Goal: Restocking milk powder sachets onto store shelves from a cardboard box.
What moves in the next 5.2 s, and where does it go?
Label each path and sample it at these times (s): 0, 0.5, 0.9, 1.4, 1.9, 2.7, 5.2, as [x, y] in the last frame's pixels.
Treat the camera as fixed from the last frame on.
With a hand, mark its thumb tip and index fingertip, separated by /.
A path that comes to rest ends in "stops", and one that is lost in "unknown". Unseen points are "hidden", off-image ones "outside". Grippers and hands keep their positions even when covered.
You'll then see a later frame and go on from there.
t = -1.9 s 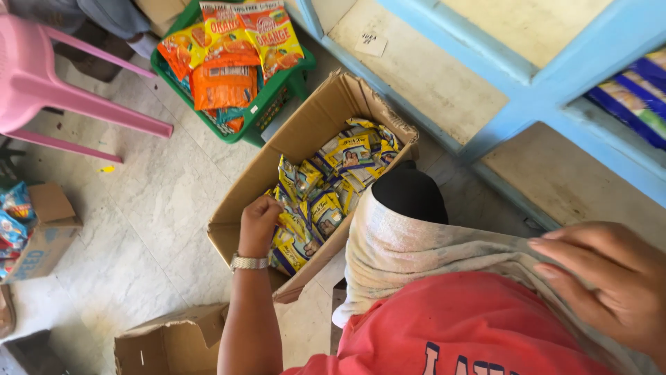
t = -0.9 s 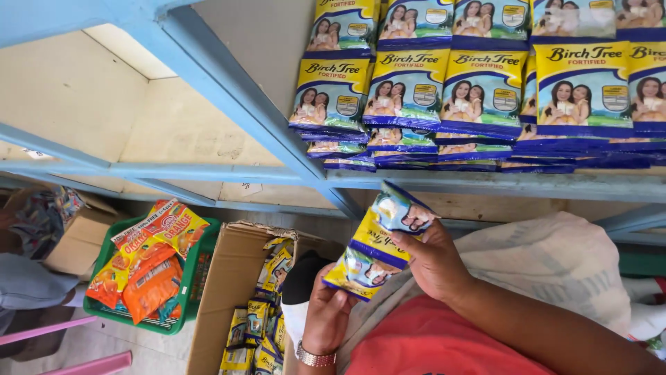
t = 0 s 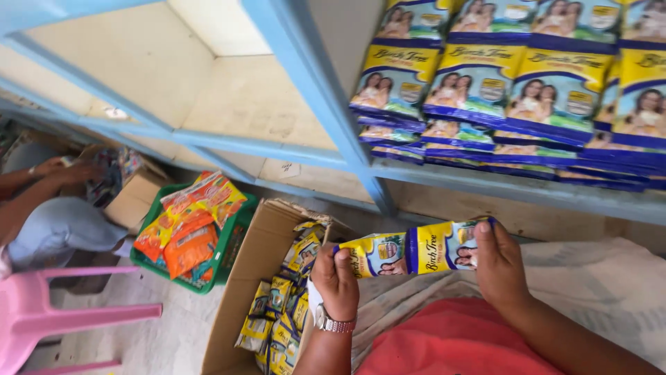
yellow Birch Tree twin milk sachet: [412, 251] [417, 257] [429, 270] [467, 260] [584, 184] outside hidden
left hand: [342, 250]/[343, 252] [356, 253]/[354, 254] [429, 269]/[411, 267] [418, 244]/[421, 234] [516, 230]/[519, 195] outside [278, 358]/[282, 339]
right hand: [482, 229]/[470, 235] [476, 229]/[463, 236] [427, 287]/[424, 253] [482, 261]/[470, 245] [645, 173]/[635, 144] outside unknown

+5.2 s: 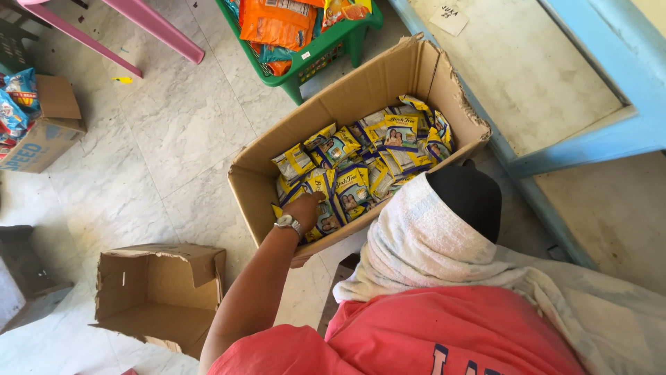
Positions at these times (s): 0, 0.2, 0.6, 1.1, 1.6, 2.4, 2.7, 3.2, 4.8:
yellow Birch Tree twin milk sachet: [325, 208] [327, 200] [415, 148] [565, 238] [635, 285] outside outside outside hidden
left hand: [311, 209]/[324, 197] [317, 198]/[318, 182] [397, 151]/[399, 127] [556, 191]/[558, 178] [586, 230]/[603, 211] [560, 219]/[568, 207] [573, 220]/[581, 211] outside [364, 128]/[369, 120]

